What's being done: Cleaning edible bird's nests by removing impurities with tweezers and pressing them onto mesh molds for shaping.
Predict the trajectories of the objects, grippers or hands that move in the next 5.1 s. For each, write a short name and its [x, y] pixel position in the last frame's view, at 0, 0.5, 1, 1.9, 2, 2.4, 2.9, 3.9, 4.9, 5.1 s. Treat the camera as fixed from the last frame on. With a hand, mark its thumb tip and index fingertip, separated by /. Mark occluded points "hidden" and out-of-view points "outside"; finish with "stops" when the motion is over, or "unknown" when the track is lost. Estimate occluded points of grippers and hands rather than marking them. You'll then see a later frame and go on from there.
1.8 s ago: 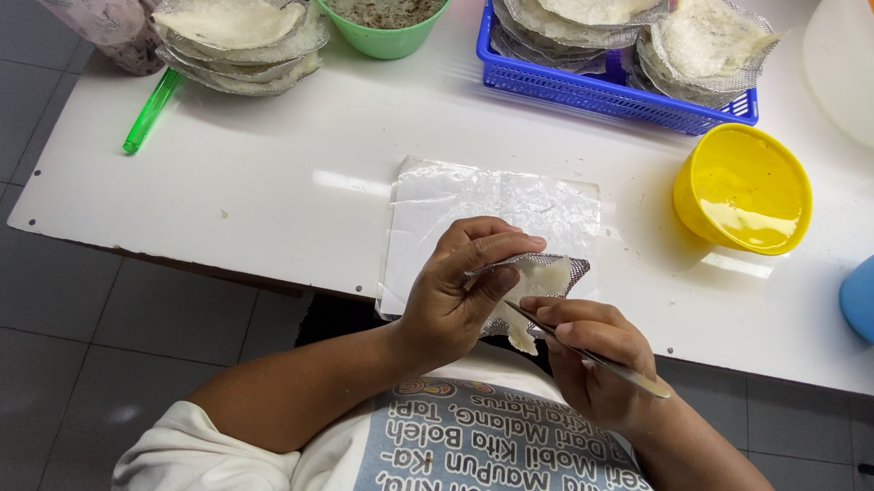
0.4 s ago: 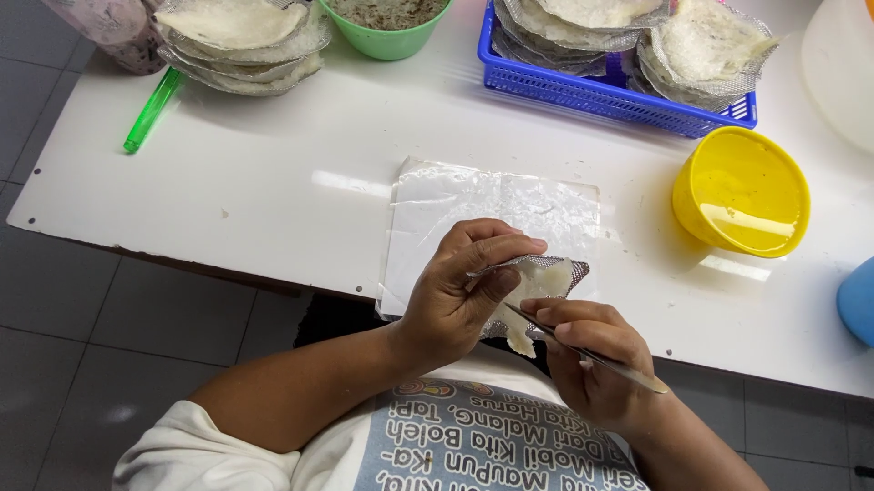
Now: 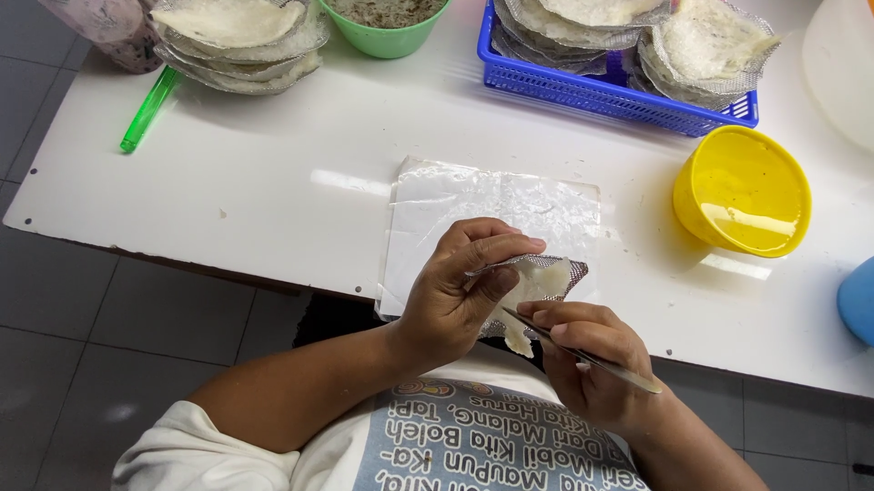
metal tweezers: [582, 353] [581, 350] [638, 345] [714, 319] [670, 315] [623, 316] [734, 351] [609, 321] [823, 211] [828, 253]
bird's nest on mesh mold: [533, 296] [531, 293] [516, 276] [522, 286] [524, 292] [526, 297] [524, 290] [527, 296] [520, 278] [522, 275]
left hand: [512, 274]/[534, 249] [510, 270]/[532, 247] [491, 244]/[507, 218] [506, 265]/[515, 216] [512, 267]/[520, 220] [506, 262]/[520, 227] [488, 234]/[518, 215] [495, 252]/[525, 227] [491, 265]/[502, 207] [493, 267]/[511, 203]
right hand: [553, 344]/[560, 336] [553, 339]/[560, 335] [615, 346]/[648, 339] [674, 312]/[698, 299] [621, 302]/[648, 293] [579, 287]/[600, 291] [655, 332]/[711, 321] [555, 300]/[576, 302] [823, 219]/[821, 206] [816, 245]/[816, 242]

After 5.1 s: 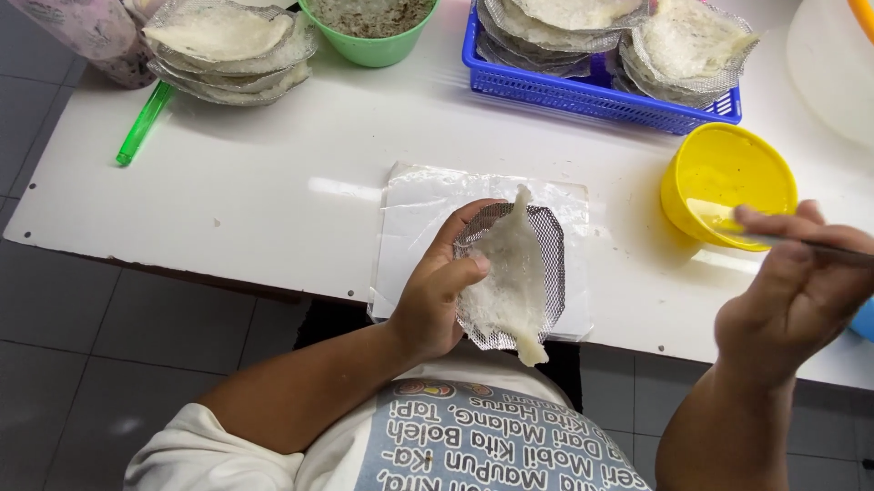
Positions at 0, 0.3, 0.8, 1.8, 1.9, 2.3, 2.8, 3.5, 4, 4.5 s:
metal tweezers: [806, 247] [612, 288] [596, 279] [584, 216] [582, 200] [747, 14] hidden hidden [546, 41] outside
bird's nest on mesh mold: [511, 277] [506, 277] [513, 261] [504, 270] [506, 254] [644, 87] [608, 9] [559, 40] [539, 66] [560, 52]
left hand: [482, 270]/[498, 207] [490, 279]/[492, 207] [526, 274]/[516, 167] [535, 216]/[558, 214] [533, 210]/[557, 196] [470, 160]/[521, 66] [421, 117]/[442, 63] [497, 46]/[503, 10] [491, 71]/[496, 28] [494, 70]/[502, 13]
right hand: [793, 240]/[794, 237] [579, 297]/[595, 272] [548, 294]/[559, 268] [551, 250]/[552, 217] [556, 238]/[546, 208] [703, 80]/[683, 54] outside [581, 22]/outside [545, 106]/[547, 30] [602, 60]/outside

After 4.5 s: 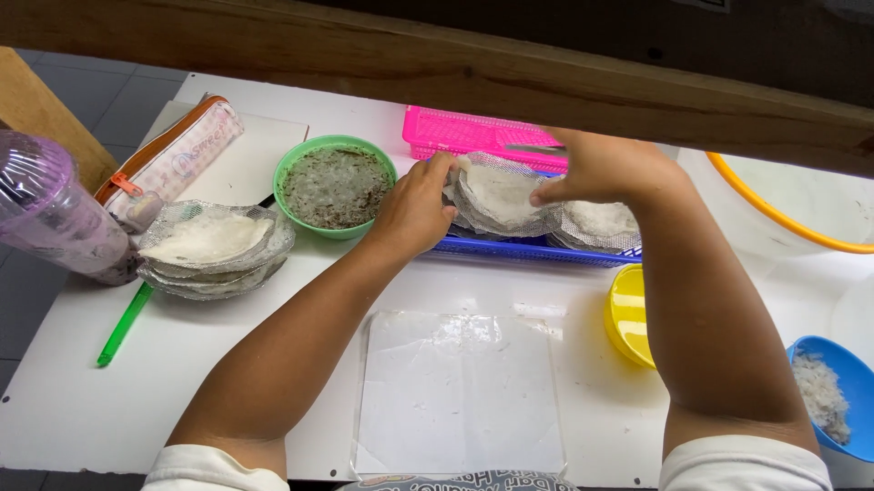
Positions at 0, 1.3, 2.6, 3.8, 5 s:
metal tweezers: [544, 150] hidden [667, 394] [667, 394] [693, 381]
white bird's nest: [208, 239] [157, 230] [443, 389] [443, 389] [484, 375]
wire mesh mold: [216, 261] [155, 237] [458, 382] [498, 319] [430, 281]
left hand: [451, 211]/[453, 169] [250, 245]/[274, 225] [391, 424]/[384, 418] [421, 433]/[426, 343] [461, 451]/[490, 396]
right hand: [538, 207]/[544, 139] [690, 336]/[681, 339] [544, 376]/[523, 350] [538, 318]/[544, 326] [703, 400]/[687, 385]

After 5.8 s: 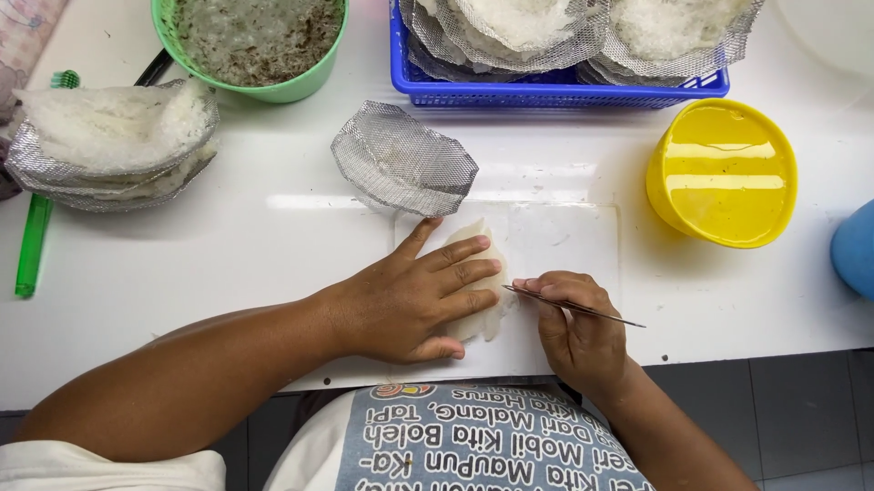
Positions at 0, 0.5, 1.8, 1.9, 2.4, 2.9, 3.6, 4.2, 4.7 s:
metal tweezers: [574, 306] [584, 312] [582, 312] [576, 309] [799, 264] [585, 304] [599, 314] [592, 313] [582, 304]
right hand: [545, 301]/[546, 294] [552, 304]/[555, 298] [553, 301]/[554, 295] [549, 301]/[550, 294] [752, 247]/[754, 241] [549, 301]/[561, 296] [561, 305]/[576, 303] [555, 304]/[568, 303] [549, 300]/[561, 297]

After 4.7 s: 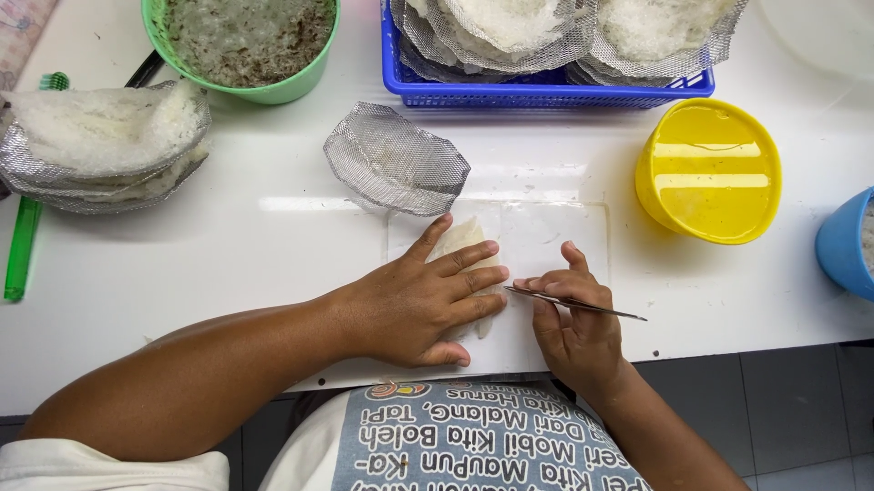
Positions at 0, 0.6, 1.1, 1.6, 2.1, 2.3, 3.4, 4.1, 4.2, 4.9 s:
metal tweezers: [575, 303] [576, 303] [584, 306] [577, 297] [583, 296] [585, 296] [755, 211] [565, 310] [558, 309] [773, 221]
left hand: [467, 365]/[501, 301] [468, 364]/[501, 302] [466, 363]/[500, 301] [466, 362]/[500, 301] [465, 364]/[499, 301] [465, 364]/[499, 302] [464, 343]/[498, 287] [448, 359]/[480, 304] [447, 360]/[480, 305] [451, 346]/[480, 290]
right hand: [542, 300]/[554, 297] [541, 298]/[554, 295] [546, 299]/[559, 297] [541, 295]/[552, 290] [544, 294]/[557, 288] [544, 294]/[558, 287] [744, 222]/[735, 213] [522, 300]/[541, 302] [519, 299]/[535, 300] [733, 215]/[735, 206]

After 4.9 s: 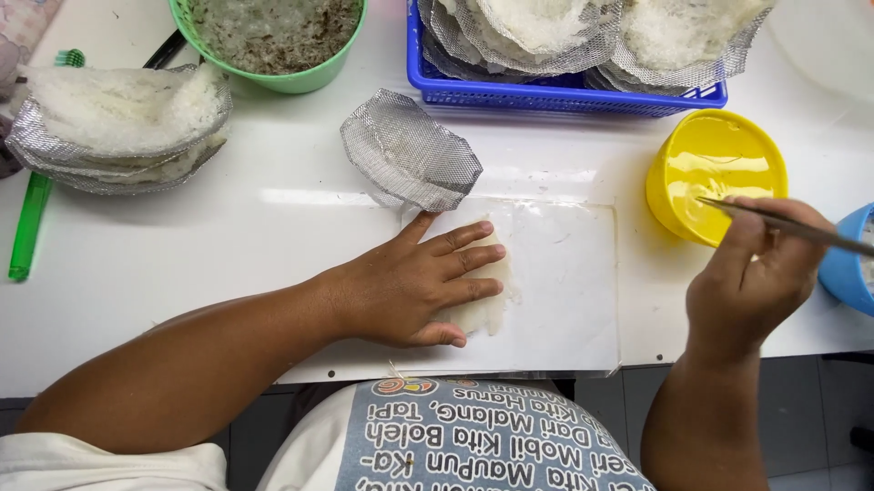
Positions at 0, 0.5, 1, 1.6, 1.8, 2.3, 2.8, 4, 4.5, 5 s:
metal tweezers: [789, 226] [564, 286] [561, 290] [562, 288] [565, 287] [574, 287] [570, 283] [566, 284] [564, 284] [767, 223]
left hand: [464, 343]/[494, 288] [461, 342]/[496, 286] [459, 343]/[494, 286] [459, 345]/[493, 287] [459, 344]/[494, 287] [459, 344]/[494, 287] [459, 345]/[494, 287] [460, 347]/[495, 289] [461, 345]/[495, 289] [444, 329]/[478, 282]
right hand: [749, 220]/[752, 212] [532, 282]/[537, 270] [532, 281]/[537, 273] [533, 279]/[538, 271] [532, 279]/[539, 270] [538, 276]/[543, 266] [537, 274]/[543, 265] [538, 276]/[541, 268] [537, 275]/[542, 266] [717, 219]/[715, 209]

